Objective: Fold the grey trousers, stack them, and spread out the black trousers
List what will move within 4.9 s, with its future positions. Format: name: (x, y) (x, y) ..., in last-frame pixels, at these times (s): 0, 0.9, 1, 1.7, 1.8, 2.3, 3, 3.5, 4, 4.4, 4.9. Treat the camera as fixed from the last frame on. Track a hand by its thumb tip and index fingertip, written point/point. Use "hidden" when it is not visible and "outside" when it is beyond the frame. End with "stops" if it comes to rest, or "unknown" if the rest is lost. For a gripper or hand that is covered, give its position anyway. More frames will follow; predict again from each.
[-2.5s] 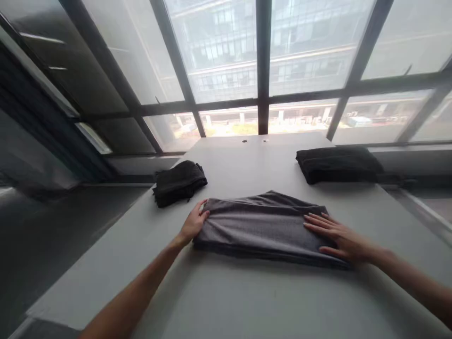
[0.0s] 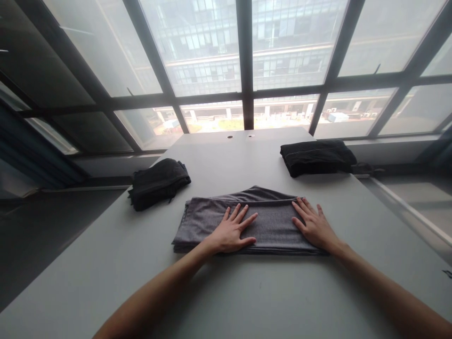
grey trousers: (254, 224) (254, 224) (254, 224) (254, 224) (254, 224) (249, 224) (222, 226) (211, 225) (209, 226) (211, 221) (213, 222)
left hand: (255, 241)/(257, 215) (239, 213)/(238, 198) (235, 212)/(233, 199) unknown
right hand: (294, 217)/(292, 203) (294, 218)/(295, 202) (294, 218)/(295, 202) (309, 212)/(311, 215) (308, 211)/(311, 216) (303, 214)/(296, 204) (195, 213)/(196, 201) (230, 205)/(221, 200) (219, 227)/(218, 209) (199, 258)/(200, 229) (199, 272)/(193, 243)

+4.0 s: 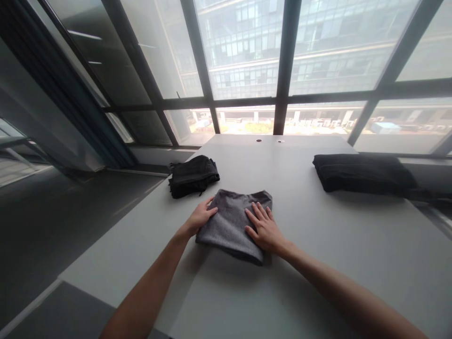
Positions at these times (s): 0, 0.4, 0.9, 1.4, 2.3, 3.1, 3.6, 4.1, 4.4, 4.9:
grey trousers: (236, 224) (239, 220) (240, 221) (271, 233) (281, 236) (313, 194) (362, 156) (361, 168) stops
left hand: (220, 208)/(220, 198) (236, 215)/(238, 201) (236, 210)/(234, 195) (251, 228)/(251, 208) (266, 231)/(271, 218) (254, 215)/(258, 204) (252, 215)/(254, 203) unknown
right hand: (246, 227)/(247, 210) (227, 252)/(229, 225) (226, 267)/(223, 237) (291, 277)/(272, 251) (304, 218)/(299, 218) (329, 177)/(318, 164) (384, 147)/(377, 150) (385, 156)/(385, 152) (340, 159)/(342, 150) (317, 164)/(320, 155)

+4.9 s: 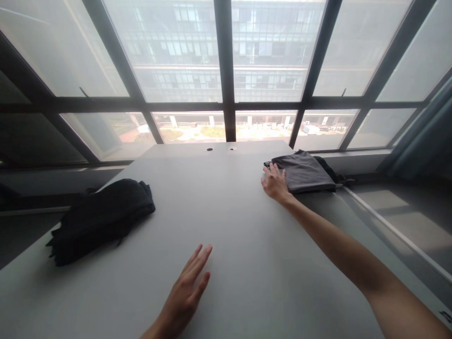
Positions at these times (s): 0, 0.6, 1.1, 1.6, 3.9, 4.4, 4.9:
black trousers: (102, 218) (102, 218) (102, 218) (101, 217) (201, 223) (218, 218) (219, 224)
left hand: (205, 273)/(208, 248) (210, 287)/(219, 263) (197, 275)/(204, 255) (132, 228)/(114, 212) unknown
right hand: (264, 177)/(267, 166) (233, 224)/(235, 210) (234, 224)/(235, 212) (234, 225)/(236, 212) (227, 225)/(225, 221) (246, 207)/(243, 208) (260, 200)/(259, 199)

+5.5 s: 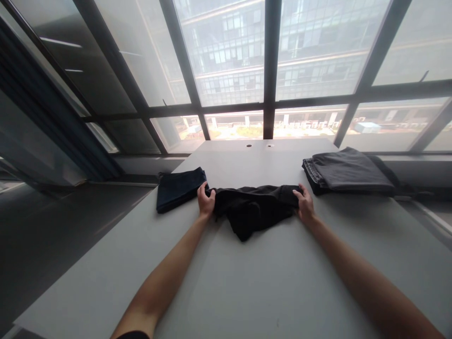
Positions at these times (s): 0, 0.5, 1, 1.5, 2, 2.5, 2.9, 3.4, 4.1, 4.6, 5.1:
black trousers: (254, 208) (254, 205) (249, 203) (254, 207) (260, 213) (263, 213) (271, 253) (265, 251) (265, 253) (251, 221) (252, 223)
left hand: (213, 188)/(210, 182) (261, 232)/(263, 209) (208, 199)/(212, 199) (166, 202)/(165, 195) (170, 203)/(173, 203) (180, 208)/(179, 205) (165, 223)/(169, 223) (164, 235)/(160, 224) (151, 241)/(159, 232) (188, 180)/(182, 173) (220, 217)/(223, 206)
right hand: (294, 190)/(297, 184) (271, 210)/(267, 198) (313, 195)/(311, 199) (372, 213)/(371, 217) (378, 225)/(375, 221) (379, 234)/(374, 224) (390, 231)/(384, 225) unknown

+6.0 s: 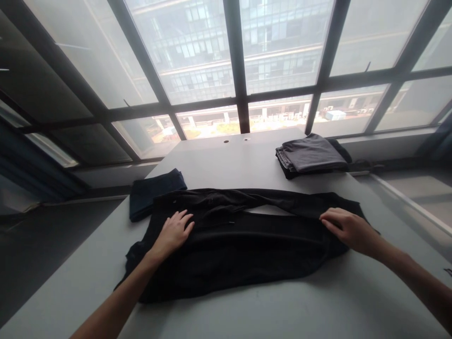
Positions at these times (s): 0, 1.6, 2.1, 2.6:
black trousers: (237, 237) hidden (230, 243) (227, 249)
left hand: (193, 223)/(194, 216) (198, 220)/(199, 208) (193, 219)/(190, 207) (193, 256)/(199, 236)

